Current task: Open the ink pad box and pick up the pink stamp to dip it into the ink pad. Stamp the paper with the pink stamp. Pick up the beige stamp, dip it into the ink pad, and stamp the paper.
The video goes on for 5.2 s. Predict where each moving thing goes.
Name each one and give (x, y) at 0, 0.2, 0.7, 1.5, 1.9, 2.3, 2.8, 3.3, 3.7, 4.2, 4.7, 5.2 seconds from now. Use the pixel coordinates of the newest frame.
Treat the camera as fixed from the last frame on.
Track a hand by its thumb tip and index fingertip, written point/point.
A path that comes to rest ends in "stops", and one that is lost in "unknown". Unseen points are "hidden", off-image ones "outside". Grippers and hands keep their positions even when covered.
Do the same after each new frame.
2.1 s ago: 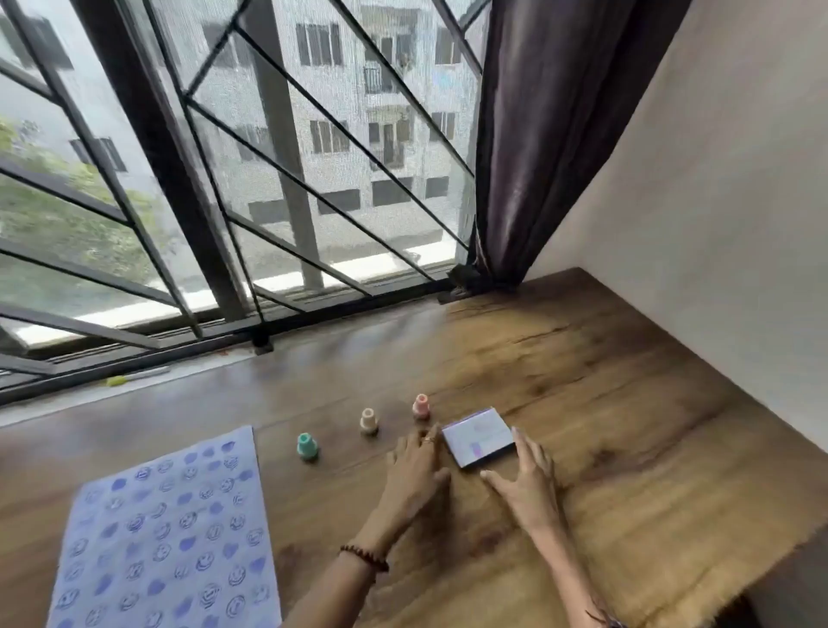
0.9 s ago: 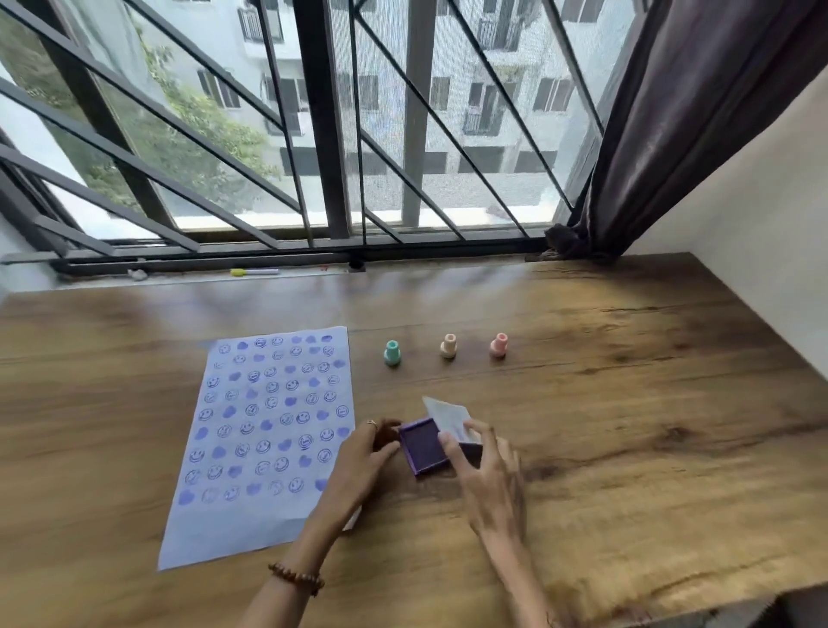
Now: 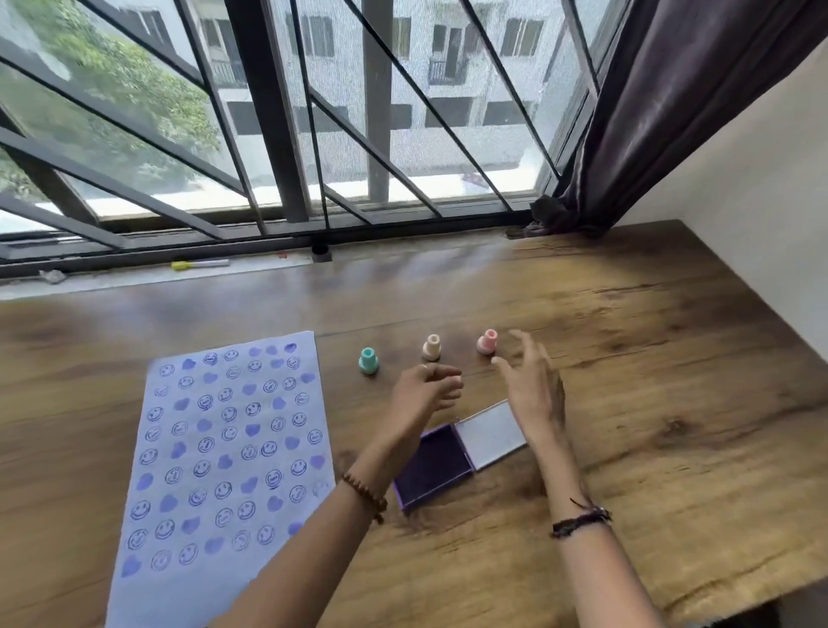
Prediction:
pink stamp: (488, 342) (486, 347) (458, 393) (423, 472) (404, 479) (403, 464) (148, 601) (112, 607) (135, 598) (354, 473) (418, 441) (421, 410)
pink stamp cap with yellow smiley: hidden hidden (444, 393) (366, 443) (366, 443) (366, 443) (366, 443) (366, 443) (366, 443) (366, 443) (378, 431) (403, 411)
left hand: (459, 379)/(464, 373) (468, 363)/(469, 361) (446, 391)/(448, 379) (405, 510)/(389, 438) (405, 502)/(389, 437) (309, 510)/(298, 435) (130, 560)/(140, 509) (125, 559)/(149, 508) (131, 561)/(148, 507) (309, 474)/(324, 445) (378, 438)/(385, 426) (403, 426)/(408, 401)
right hand: (496, 356)/(510, 330) (484, 345)/(483, 335) (460, 387)/(450, 385) (415, 470)/(413, 467) (404, 469)/(399, 465) (396, 463)/(391, 469) (131, 595)/(122, 598) (90, 595)/(107, 578) (116, 587)/(126, 587) (353, 475)/(334, 471) (408, 451)/(405, 441) (408, 414)/(407, 403)

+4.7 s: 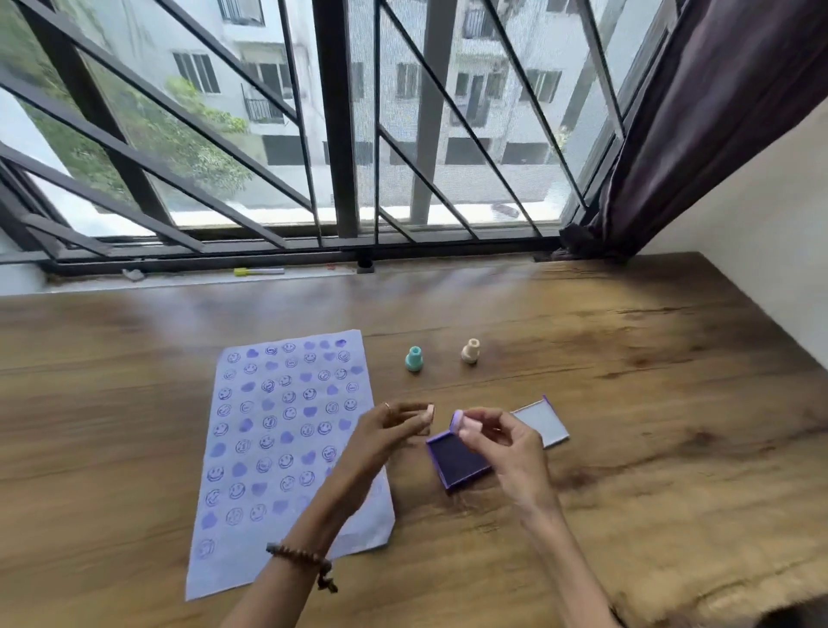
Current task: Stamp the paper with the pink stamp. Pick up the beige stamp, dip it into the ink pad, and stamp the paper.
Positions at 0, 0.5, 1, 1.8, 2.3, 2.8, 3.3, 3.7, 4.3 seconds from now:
purple ink pad box with white lid: (472, 452) (472, 452) (472, 452) (472, 452) (472, 452) (472, 452) (496, 440) (493, 441) (484, 442)
pink stamp: (466, 423) (470, 395) (497, 373) (529, 349) stops
beige stamp: (471, 351) (471, 351) (471, 351) (471, 351) (479, 371) (472, 420) (467, 462) (454, 468) (373, 480)
pink stamp cap with yellow smiley: (428, 414) (455, 395) (485, 373) hidden hidden hidden hidden hidden hidden
beige stamp cap with red heart: hidden hidden hidden hidden (466, 373) (418, 426) (403, 446) stops
left hand: (430, 418)/(436, 410) (456, 405)/(459, 387) (489, 378)/(483, 368) (465, 376)/(470, 364) (462, 370)/(468, 354) (422, 426)/(422, 418) (454, 495)/(432, 424) (445, 487)/(433, 431) (286, 495)/(288, 443)
right hand: (458, 431)/(457, 420) (462, 394)/(462, 384) (488, 367)/(488, 373) (503, 368)/(511, 357) (470, 370)/(473, 364) (483, 413)/(468, 418) (463, 462)/(460, 454) (459, 471)/(446, 464) (372, 482)/(367, 469)

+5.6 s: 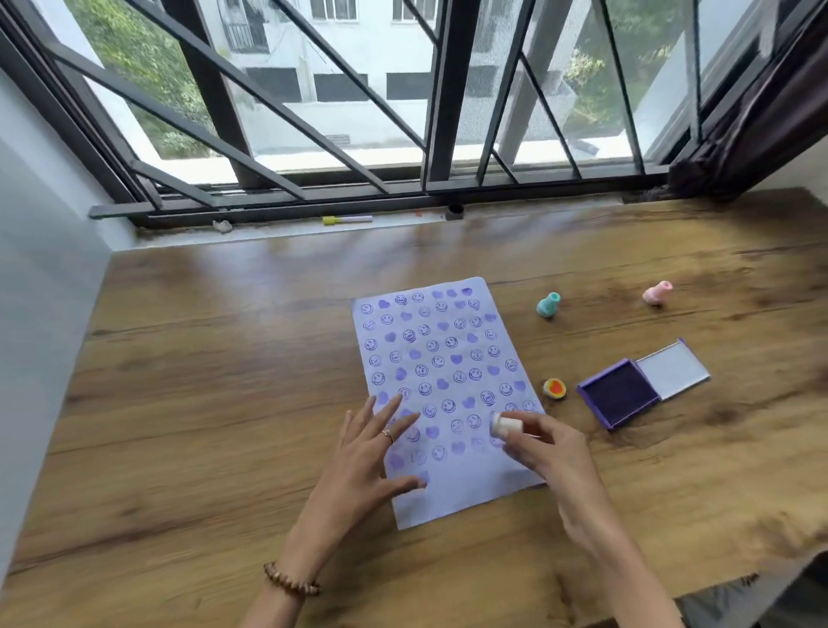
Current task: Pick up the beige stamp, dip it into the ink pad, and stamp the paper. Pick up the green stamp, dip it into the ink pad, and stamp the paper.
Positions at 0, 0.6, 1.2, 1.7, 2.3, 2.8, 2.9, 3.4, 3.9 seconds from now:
beige stamp: (506, 426) (639, 392) (626, 354) (629, 331) (611, 297) stops
green stamp: (549, 306) (549, 306) (549, 306) (549, 306) (549, 306) (568, 306) (576, 316) (640, 357) (623, 396)
beige stamp cap with red heart: (554, 388) (554, 388) (609, 357) (616, 334) hidden hidden hidden hidden hidden
green stamp cap with yellow smiley: hidden hidden hidden hidden hidden (554, 311) (558, 319) (561, 377) (559, 379)
left hand: (429, 479)/(419, 404) (565, 389)/(568, 380) (619, 356)/(612, 347) (628, 339)/(618, 327) (598, 329)/(602, 329) (550, 310)/(557, 300) (560, 317)/(557, 306) (579, 375)/(579, 363) (613, 424)/(588, 369)
right hand: (493, 426)/(496, 417) (631, 392)/(634, 386) (631, 367)/(643, 345) (630, 338)/(628, 332) (613, 315)/(626, 308) (561, 309)/(563, 302) (577, 315)/(576, 309) (642, 351)/(640, 352) (623, 401)/(615, 386)

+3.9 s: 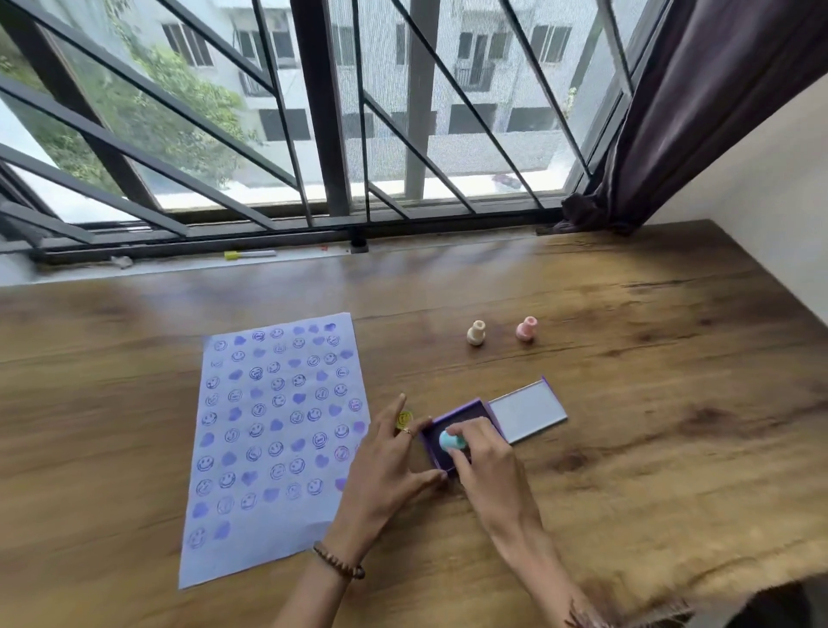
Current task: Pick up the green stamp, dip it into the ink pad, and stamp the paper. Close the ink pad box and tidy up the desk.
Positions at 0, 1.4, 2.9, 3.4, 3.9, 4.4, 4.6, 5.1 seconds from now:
green stamp: (452, 440) (239, 528) (450, 407) (430, 399) (444, 351) (414, 344) stops
green stamp cap with yellow smiley: (404, 420) (404, 420) (404, 421) (417, 399) (429, 354) hidden hidden hidden
left hand: (447, 470)/(432, 409) (219, 542)/(215, 464) (397, 423)/(413, 405) (413, 406)/(422, 400) (428, 366)/(437, 357) (411, 359)/(414, 340) (410, 373)/(411, 353) (455, 473)/(437, 417)
right hand: (451, 445)/(445, 429) (231, 521)/(234, 500) (446, 410)/(444, 403) (424, 411)/(423, 390) (435, 355)/(436, 351) (413, 349)/(413, 333) (451, 354)/(449, 340) (547, 412)/(563, 403)

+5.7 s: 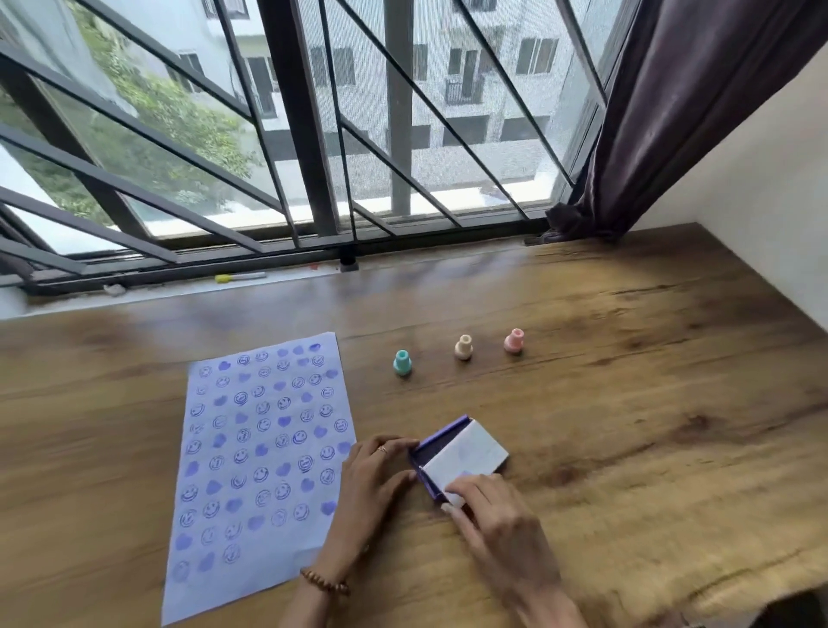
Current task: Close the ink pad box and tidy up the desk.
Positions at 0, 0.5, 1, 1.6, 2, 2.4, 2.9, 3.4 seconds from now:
purple ink pad box with white lid: (459, 460) (456, 458) (452, 461) (452, 449) (539, 399) (555, 389) (548, 399) (548, 399)
paper sheet with purple stamp prints: (263, 464) (263, 464) (263, 464) (263, 464) (263, 464) (263, 464) (271, 457) (304, 438)
left hand: (416, 471)/(419, 440) (414, 468)/(419, 441) (415, 469)/(421, 442) (417, 493)/(433, 477) (505, 442)/(521, 415) (508, 437)/(537, 401) (303, 517)/(303, 476) (301, 529)/(280, 482)
right hand: (443, 515)/(447, 497) (440, 483)/(477, 436) (431, 508)/(472, 460) (451, 477)/(465, 451) (547, 425)/(556, 418) (562, 417)/(575, 406) (339, 519)/(350, 479) (345, 519)/(357, 474)

